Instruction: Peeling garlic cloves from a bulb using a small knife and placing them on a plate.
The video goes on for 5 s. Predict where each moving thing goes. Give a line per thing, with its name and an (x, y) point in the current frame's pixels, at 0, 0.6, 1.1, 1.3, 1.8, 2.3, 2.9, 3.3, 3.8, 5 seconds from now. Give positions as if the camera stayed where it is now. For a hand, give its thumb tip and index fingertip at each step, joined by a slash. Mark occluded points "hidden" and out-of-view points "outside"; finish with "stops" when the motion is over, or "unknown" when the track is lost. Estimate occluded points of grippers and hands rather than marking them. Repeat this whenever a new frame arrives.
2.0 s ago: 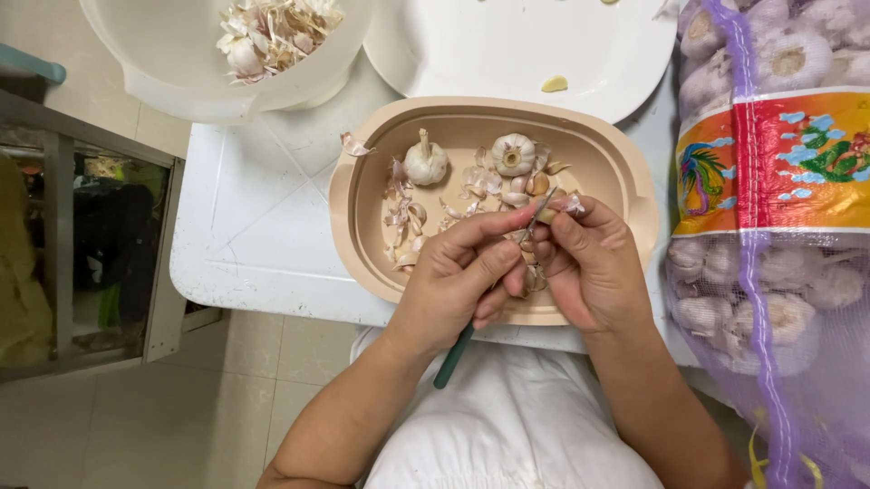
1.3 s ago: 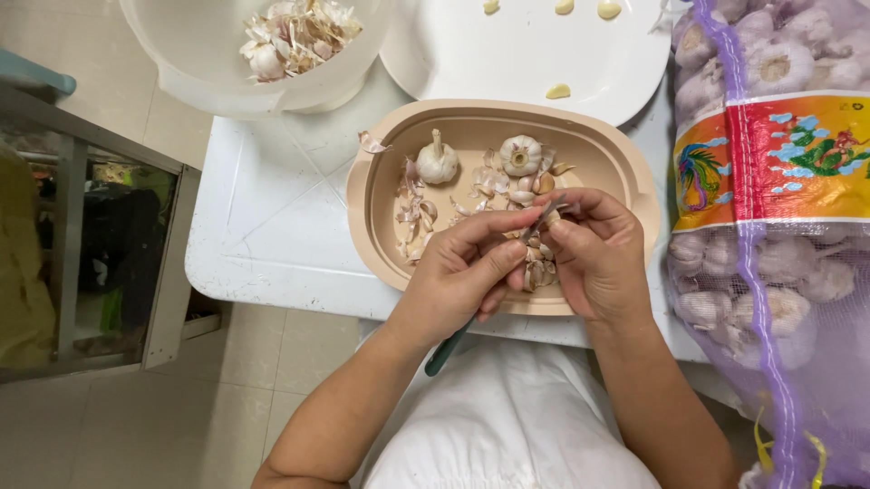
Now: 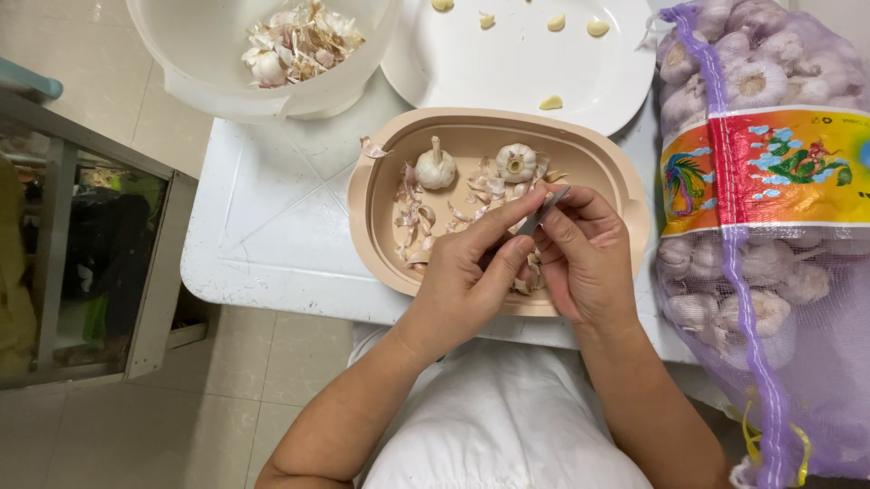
small knife with green handle: (500, 265) (493, 274) (447, 252) (442, 248) (444, 251) (446, 251) (483, 260) (494, 275) (505, 280) (501, 292)
garlic clove: (552, 202) (550, 204) (594, 111) (572, 90) (528, 3) (528, 3) (528, 3) (528, 3) hidden hidden
small garlic clove: hidden hidden hidden hidden hidden (519, 191) (533, 203) (538, 208) (543, 213) (534, 217)
left hand: (531, 232)/(550, 182) (527, 237)/(544, 182) (469, 206)/(482, 159) (460, 202)/(473, 162) (462, 203)/(475, 172) (462, 208)/(476, 168) (512, 243)/(521, 194) (519, 244)/(535, 198) (524, 247)/(537, 204) (512, 249)/(527, 218)
right hand: (549, 208)/(554, 192) (549, 205)/(556, 190) (596, 128)/(598, 105) (585, 101)/(596, 56) (483, 220)/(484, 211) (529, 192)/(521, 174) (540, 209)/(529, 193) (538, 213)/(535, 199) (544, 210)/(547, 210) (532, 220)/(545, 216)

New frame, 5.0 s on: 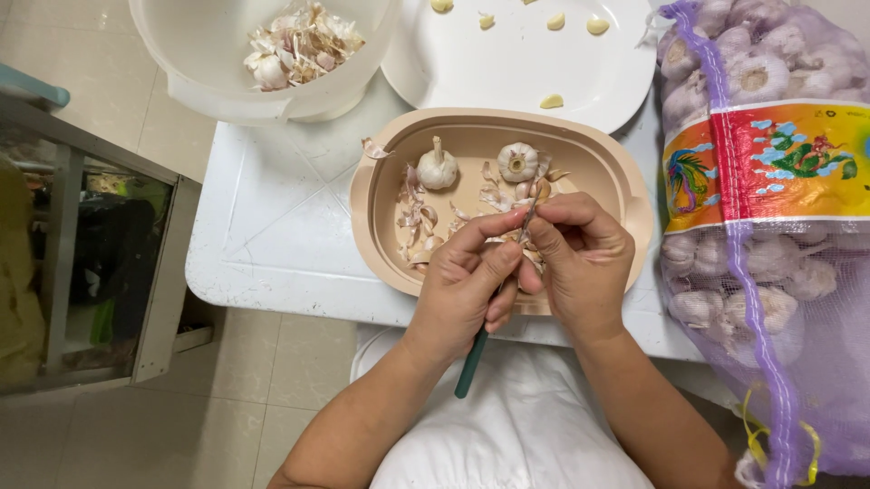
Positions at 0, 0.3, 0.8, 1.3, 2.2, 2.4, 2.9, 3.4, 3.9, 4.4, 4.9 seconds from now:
small knife with green handle: (502, 288) (492, 274) (507, 276) (495, 260) (503, 266) (502, 263) (496, 264) (489, 277) (501, 279) (499, 287) (496, 301)
small garlic clove: (534, 213) (536, 214) (540, 205) (539, 210) (546, 216) (544, 214) (548, 216) (557, 203) (554, 210) (553, 215) (559, 221)
left hand: (512, 245)/(527, 214) (505, 229)/(513, 196) (516, 236)/(529, 202) (524, 239)/(529, 200) (537, 253)/(541, 199) (540, 246)/(542, 193) (534, 244)/(548, 204) (516, 245)/(522, 194) (529, 251)/(544, 213) (523, 251)/(540, 217) (521, 256)/(544, 222)
right hand: (533, 216)/(546, 212) (542, 209)/(558, 188) (539, 208)/(552, 200) (538, 209)/(546, 204) (544, 210)/(555, 196) (544, 221)/(596, 168) (543, 222)/(595, 169) (564, 211)/(574, 192) (560, 214)/(568, 199) (558, 214)/(560, 197) (562, 224)/(559, 206)

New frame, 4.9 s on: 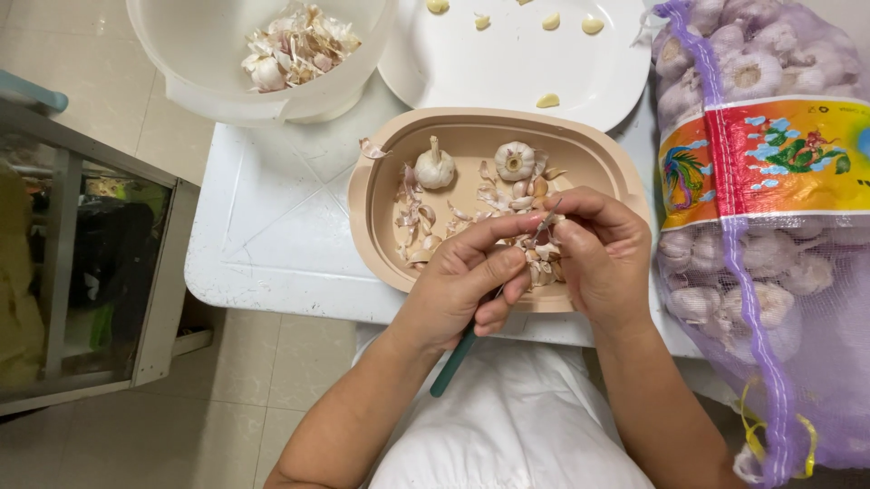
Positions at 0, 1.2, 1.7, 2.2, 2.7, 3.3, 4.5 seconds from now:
small knife with green handle: (493, 299) (492, 268) (488, 266) (452, 253) (443, 255) (444, 255) (448, 226)
small garlic clove: (556, 219) (552, 216) (552, 218) (556, 185) (557, 64) (594, 47) (594, 47)
plump garlic clove: hidden hidden hidden hidden hidden (524, 198) (504, 155)
left hand: (518, 253)/(540, 220) (527, 260)/(548, 215) (520, 249)/(547, 209) (477, 224)/(488, 189) (462, 218)/(463, 178) (462, 215)/(472, 185) (470, 198)/(490, 167)
right hand: (558, 222)/(556, 204) (557, 213)/(552, 200) (552, 224)/(549, 201) (561, 192)/(561, 171) (533, 179)/(507, 174) (529, 190)/(514, 175) (506, 166)/(496, 127)

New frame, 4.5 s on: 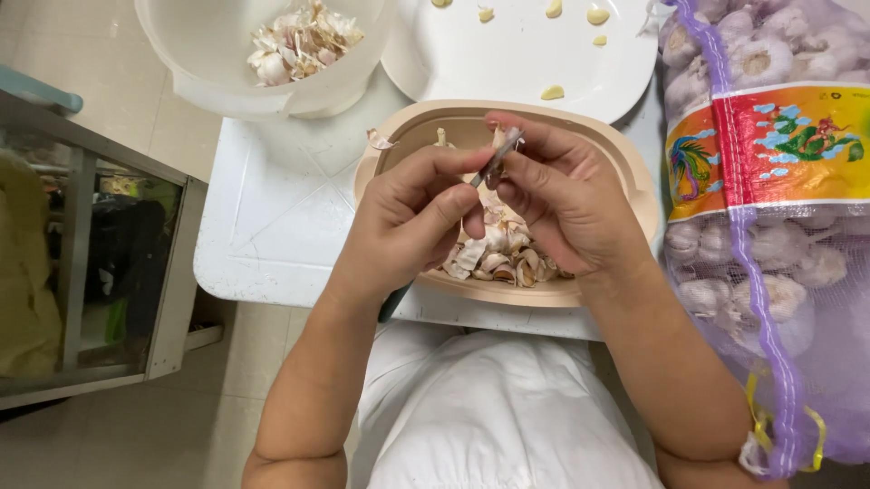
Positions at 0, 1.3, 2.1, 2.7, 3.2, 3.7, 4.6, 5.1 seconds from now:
small knife with green handle: (449, 217) (473, 233) (429, 207) (475, 231) (479, 236) (485, 241) (468, 246) (492, 246)
plump garlic clove: (506, 147) (523, 173) (514, 193) (528, 185) (530, 188) (522, 196) (548, 177) (542, 179)
left hand: (470, 190)/(490, 158) (512, 220)/(525, 173) (452, 179)/(463, 138) (503, 220)/(506, 169) (511, 212)/(518, 159) (502, 215)/(509, 178) (477, 205)/(482, 174) (520, 223)/(523, 171)
right hand: (507, 158)/(498, 119) (529, 177)/(523, 159) (524, 195)/(517, 160) (531, 186)/(529, 167) (525, 193)/(533, 181) (518, 199)/(535, 183) (552, 177)/(553, 163) (553, 182)/(554, 174)

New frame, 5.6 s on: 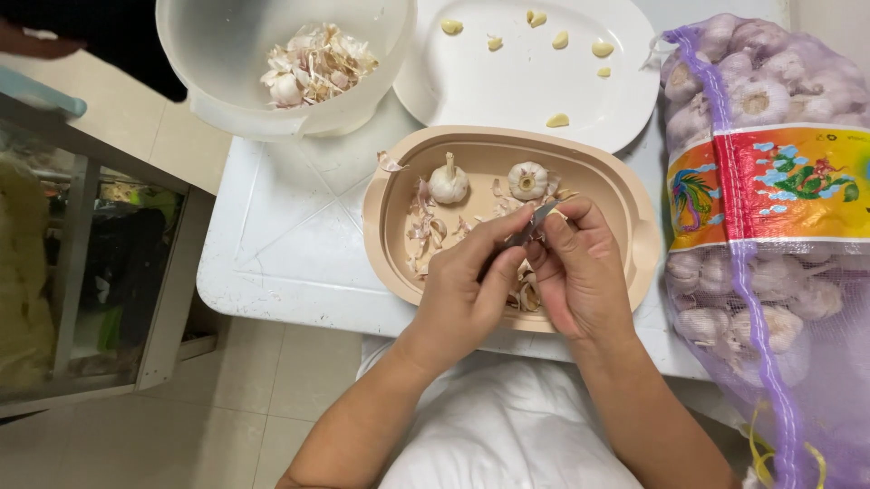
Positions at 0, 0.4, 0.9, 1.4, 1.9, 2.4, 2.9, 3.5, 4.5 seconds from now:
small knife with green handle: (495, 261) (487, 291) (466, 279) (483, 294) (460, 267) (487, 281) (488, 285) (496, 293) (493, 297)
plump garlic clove: (551, 212) (542, 215) (531, 221) (538, 221) (540, 208) (539, 209) (543, 213) (551, 219) (551, 221)
left hand: (516, 247)/(526, 208) (509, 255)/(525, 222) (490, 242)/(499, 199) (510, 259)/(525, 219) (467, 225)/(479, 186) (516, 251)/(530, 203) (509, 253)/(522, 206) (515, 266)/(536, 224) (514, 263)/(536, 226)
right hand: (557, 216)/(559, 212) (560, 214)/(541, 196) (533, 230)/(536, 204) (544, 226)/(543, 200) (553, 219)/(547, 187) (541, 220)/(557, 181) (550, 214)/(556, 195) (550, 221)/(561, 200) (553, 223)/(557, 202)

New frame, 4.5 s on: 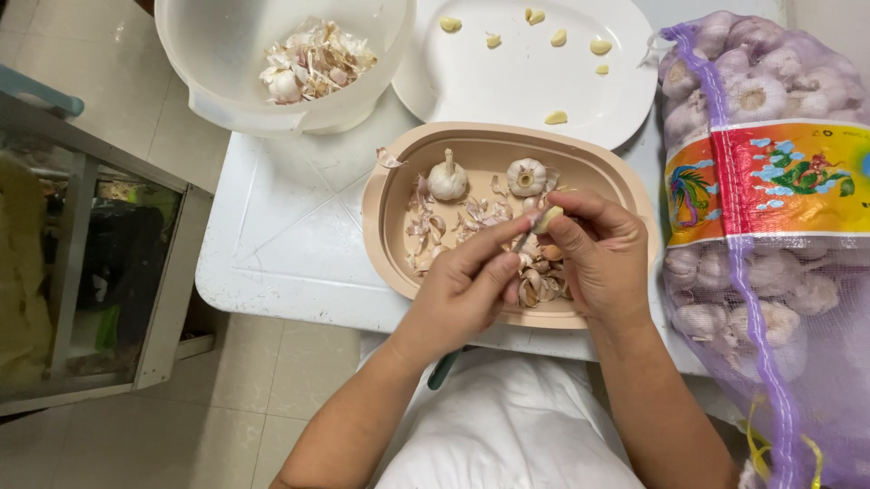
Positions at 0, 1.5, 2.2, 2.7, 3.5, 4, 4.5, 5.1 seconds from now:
small knife with green handle: (492, 291) (494, 278) (496, 282) (487, 287) (483, 273) (499, 280) (484, 284) (482, 280)
left hand: (513, 257)/(534, 219) (516, 255)/(534, 210) (525, 255)/(541, 204) (513, 252)/(526, 206) (495, 236)/(510, 196) (526, 255)/(539, 204) (504, 241)/(523, 198) (500, 242)/(513, 201)
right hand: (551, 218)/(556, 197) (557, 211)/(561, 191) (560, 209)/(563, 192) (562, 210)/(563, 187) (558, 212)/(558, 194) (556, 210)/(557, 190) (552, 211)/(553, 186) (569, 210)/(564, 181)

